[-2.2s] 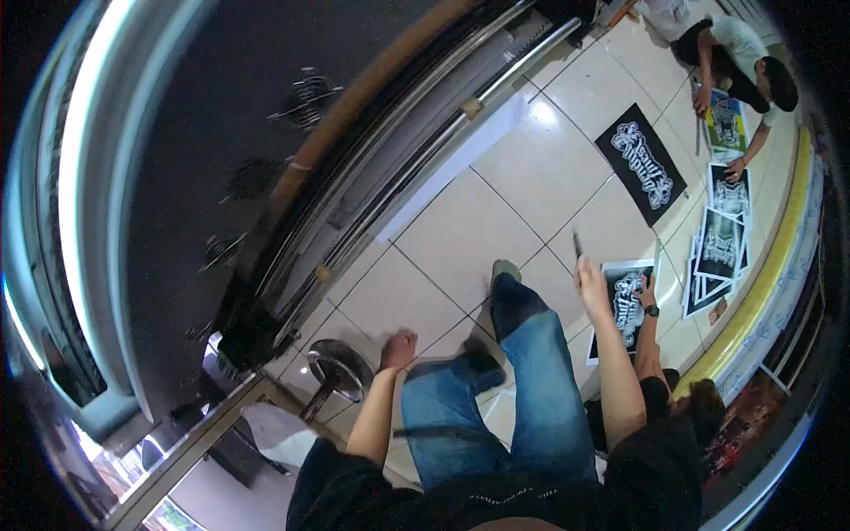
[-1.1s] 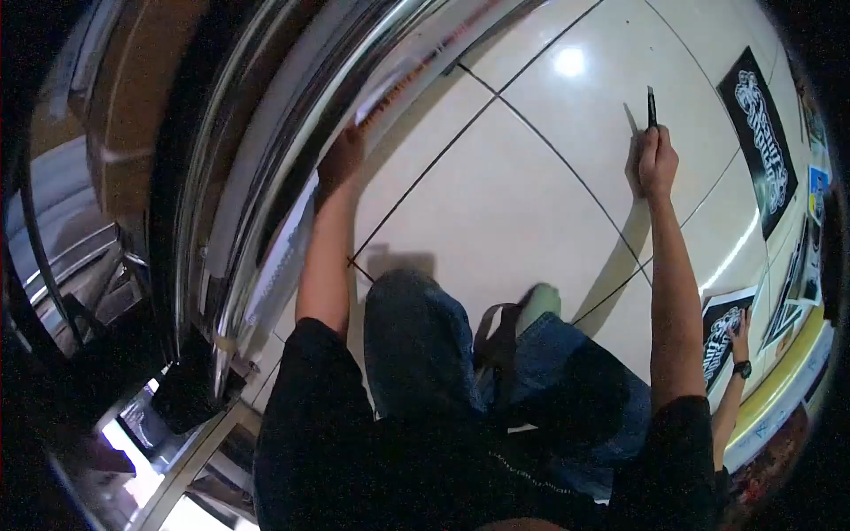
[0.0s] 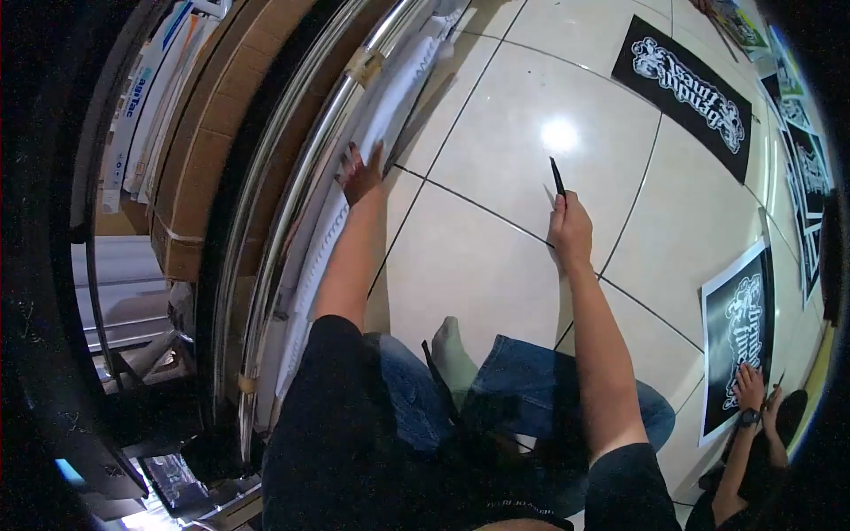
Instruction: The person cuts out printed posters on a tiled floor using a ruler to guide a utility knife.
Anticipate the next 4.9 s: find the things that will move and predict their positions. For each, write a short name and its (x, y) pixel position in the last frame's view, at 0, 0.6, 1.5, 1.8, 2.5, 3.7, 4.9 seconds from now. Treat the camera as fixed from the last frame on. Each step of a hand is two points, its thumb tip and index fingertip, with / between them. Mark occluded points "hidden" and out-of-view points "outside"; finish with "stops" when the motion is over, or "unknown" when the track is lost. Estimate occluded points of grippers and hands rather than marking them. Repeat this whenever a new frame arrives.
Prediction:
black utility knife: (558, 181) (557, 173) (558, 174) (568, 189) (579, 188) (568, 306) (578, 329)
long steel ruler: hidden hidden hidden hidden (456, 138) (509, 236) (564, 248)
long steel ruler: (428, 106) (428, 106) (428, 106) (387, 167) (473, 201) (412, 159) (444, 215)
long white paper strip: (365, 146) (371, 146) (364, 176) (351, 180) (368, 191) stops
left hand: (370, 171)/(377, 141) (373, 169)/(365, 127) (408, 213)/(375, 190) (379, 214)/(359, 189) (470, 234)/(451, 195) (400, 218)/(377, 203) (432, 253)/(408, 237)
right hand: (559, 196)/(560, 198) (558, 191)/(560, 195) (559, 194)/(561, 195) (569, 209)/(566, 207) (573, 208)/(571, 204) (544, 314)/(564, 312) (563, 331)/(575, 310)

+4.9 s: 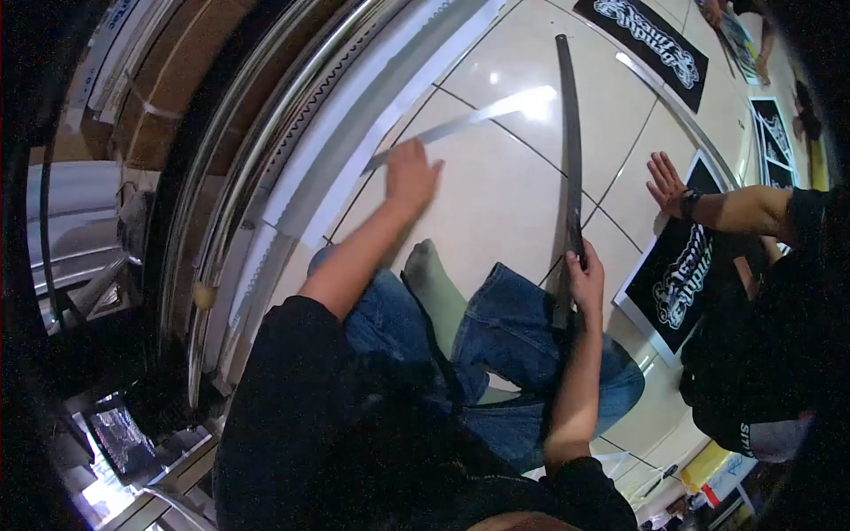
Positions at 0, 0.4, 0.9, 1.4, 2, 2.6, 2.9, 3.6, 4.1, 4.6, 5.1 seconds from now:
black utility knife: (582, 252) (576, 235) (578, 239) (572, 239) (583, 233) (563, 233) (553, 236) (510, 235) (667, 258) (640, 232) (626, 241)
long steel ruler: (574, 173) (565, 170) (566, 167) (560, 171) (552, 159) (543, 154) (542, 132) (522, 125) (511, 117) stops
long steel ruler: (458, 125) (455, 168) (476, 159) (478, 137) (441, 82) (463, 67) stops
left hand: (440, 161)/(415, 143) (473, 202)/(435, 170) (431, 177)/(411, 151) (416, 163)/(401, 149) (386, 133)/(372, 130) (544, 185)/(539, 131) (542, 162)/(540, 123) (534, 160)/(525, 115) (504, 140)/(501, 102) (320, 409)/(316, 398) (326, 455)/(326, 453)
right hand: (569, 252)/(578, 235) (563, 243)/(565, 229) (569, 255)/(559, 233) (562, 247)/(556, 233) (576, 239)/(586, 222) (544, 252)/(565, 242) (539, 253)/(559, 243) (510, 254)/(518, 243) (655, 255)/(660, 255) (629, 240)/(628, 235) (613, 249)/(616, 237)

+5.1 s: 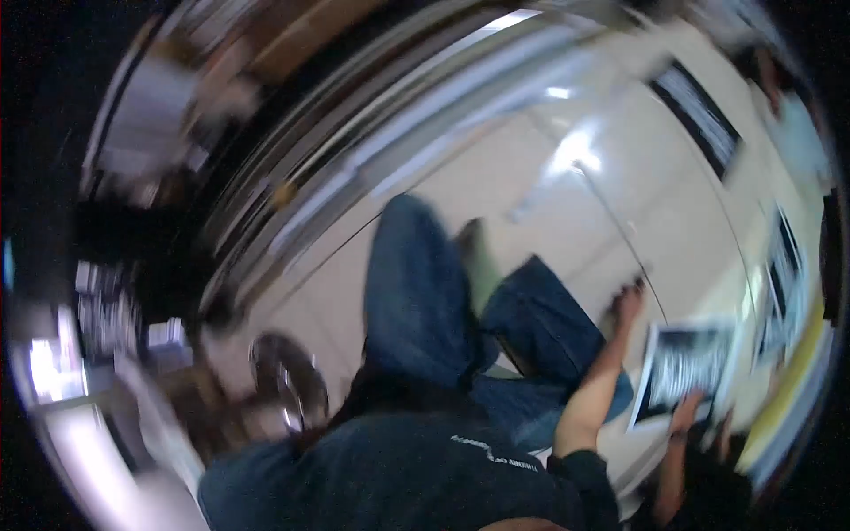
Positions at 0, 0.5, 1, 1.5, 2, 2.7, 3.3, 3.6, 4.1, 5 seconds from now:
black utility knife: (637, 283) (623, 276) (612, 272) (612, 273) (632, 320) (619, 274) (605, 237) (592, 251) (569, 287) (624, 307)
stack of black lettered posters: (781, 272) (781, 272) (781, 272) (781, 272) (781, 272) (649, 302) (663, 249) (653, 247) (635, 259) (670, 252)
left hand: (318, 391)/(317, 391) (333, 312)/(328, 313) (387, 267)/(394, 261) (377, 253)/(381, 245) (354, 235)/(354, 217) (371, 228)/(372, 210) (374, 226)/(371, 208) (353, 231)/(349, 212) (519, 239)/(523, 238) (659, 194)/(649, 178)
right hand: (625, 286)/(630, 278) (619, 284)/(627, 283) (602, 277)/(622, 280) (604, 279)/(624, 282) (624, 321)/(632, 323) (612, 330)/(630, 341) (602, 230)/(621, 239) (588, 246)/(609, 252) (561, 281)/(596, 289) (614, 292)/(638, 318)

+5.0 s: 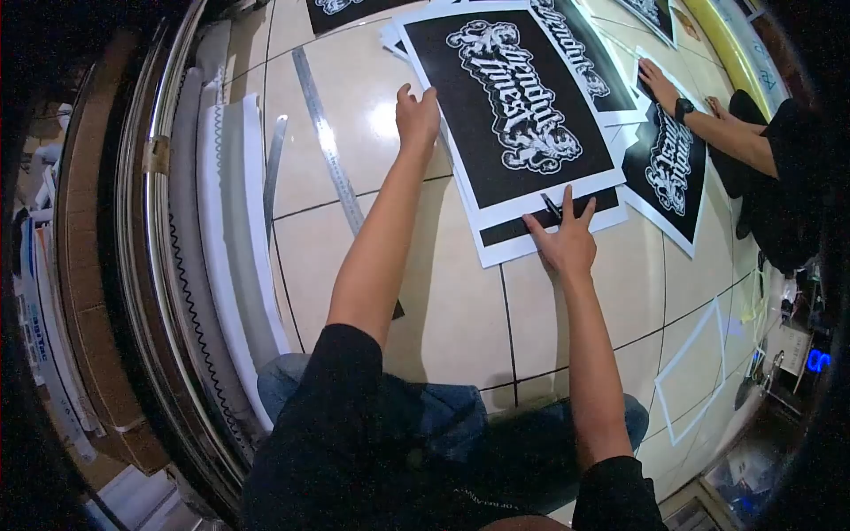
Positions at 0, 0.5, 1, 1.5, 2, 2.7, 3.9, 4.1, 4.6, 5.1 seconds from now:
black utility knife: (552, 208) (527, 178) (541, 296) (542, 311) (451, 333) (486, 315) (566, 453) (572, 464) (593, 477) (617, 490)
long steel ruler: (340, 179) (338, 176) (289, 158) (296, 192) (304, 218) (401, 255) (373, 241) (380, 241) (381, 239) (377, 246)
stack of black lettered posters: (514, 100) (575, 29) stops
black lettered poster with white border: (511, 232) (576, 164) (448, 194) (452, 183) (410, 167) (400, 202) (359, 170) stops
left hand: (431, 90)/(408, 88) (371, 202)/(344, 176) (295, 248)/(280, 237) (315, 292)/(293, 291) (335, 301)/(344, 294) (432, 340)/(415, 328) (408, 316)/(383, 281) (406, 315)/(385, 280) (402, 310)/(385, 273) (410, 321)/(384, 281)
right hand: (528, 218)/(575, 191) (513, 188)/(539, 167) (536, 299)/(557, 277) (516, 317)/(561, 280) (465, 345)/(467, 319) (484, 322)/(502, 293) (588, 484)/(593, 474) (552, 474)/(552, 473) (505, 503)/(501, 504) (489, 513)/(485, 513)

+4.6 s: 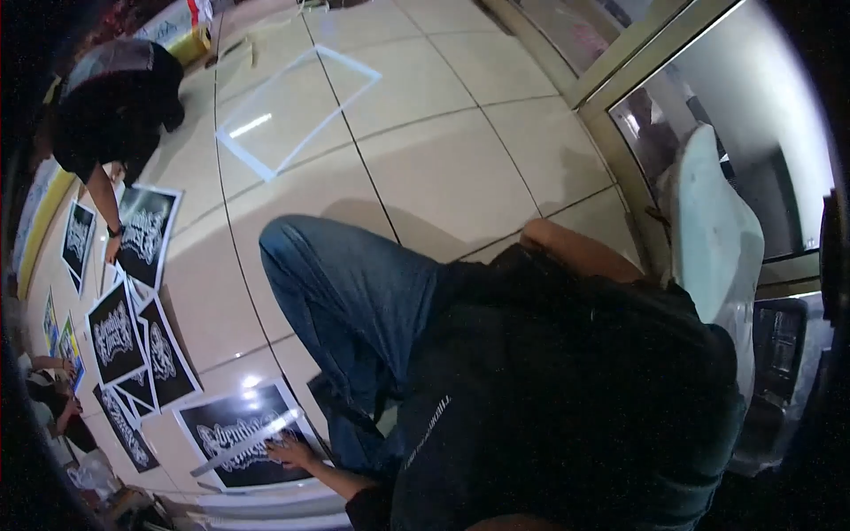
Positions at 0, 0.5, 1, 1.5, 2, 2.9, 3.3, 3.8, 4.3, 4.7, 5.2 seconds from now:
black utility knife: (412, 185) (394, 155) (370, 115) (269, 398) (260, 383) (276, 393) (287, 378) stops
long steel ruler: (248, 442) (251, 445) (263, 424) (248, 453) (243, 450) (246, 429) (245, 423) (246, 421) (246, 420) (252, 415) (257, 412)
black lettered poster with white border: (247, 442) (247, 442) (247, 442) (281, 444) (280, 442) (272, 452) stops
left hand: (280, 432)/(263, 442) (288, 426)/(267, 443) (297, 418)/(274, 422) (280, 420)/(261, 439) (277, 434)/(261, 441) (265, 420)/(251, 428) (266, 414)/(242, 431) unknown
right hand: (525, 260)/(531, 261) (554, 268)/(557, 271) (374, 134)/(369, 125) (274, 401)/(273, 390) (266, 386)/(256, 381) (287, 405)/(260, 386) (298, 390)/(269, 372) (297, 394)/(274, 381) (291, 391)/(274, 381) stops

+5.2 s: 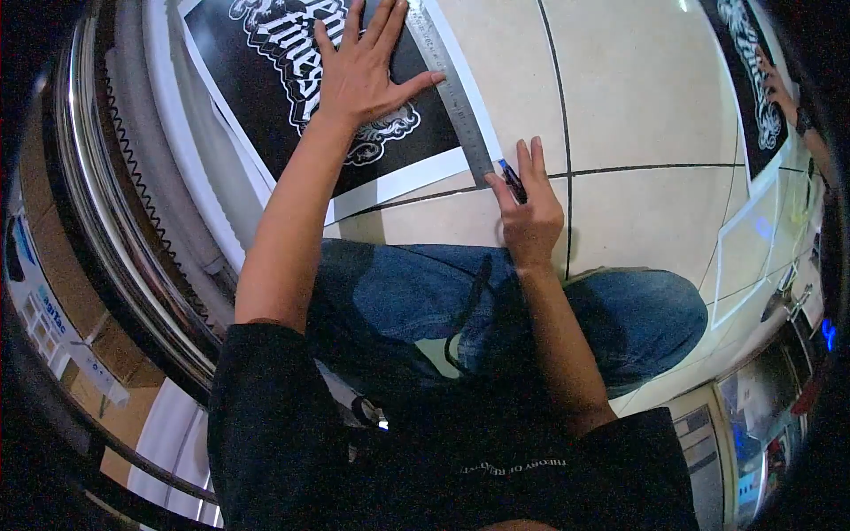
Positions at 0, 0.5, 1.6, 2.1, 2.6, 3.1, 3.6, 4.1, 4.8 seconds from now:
long steel ruler: (445, 73) (445, 76) (438, 59) (412, 18) outside outside (421, 23) (419, 21) (411, 15)

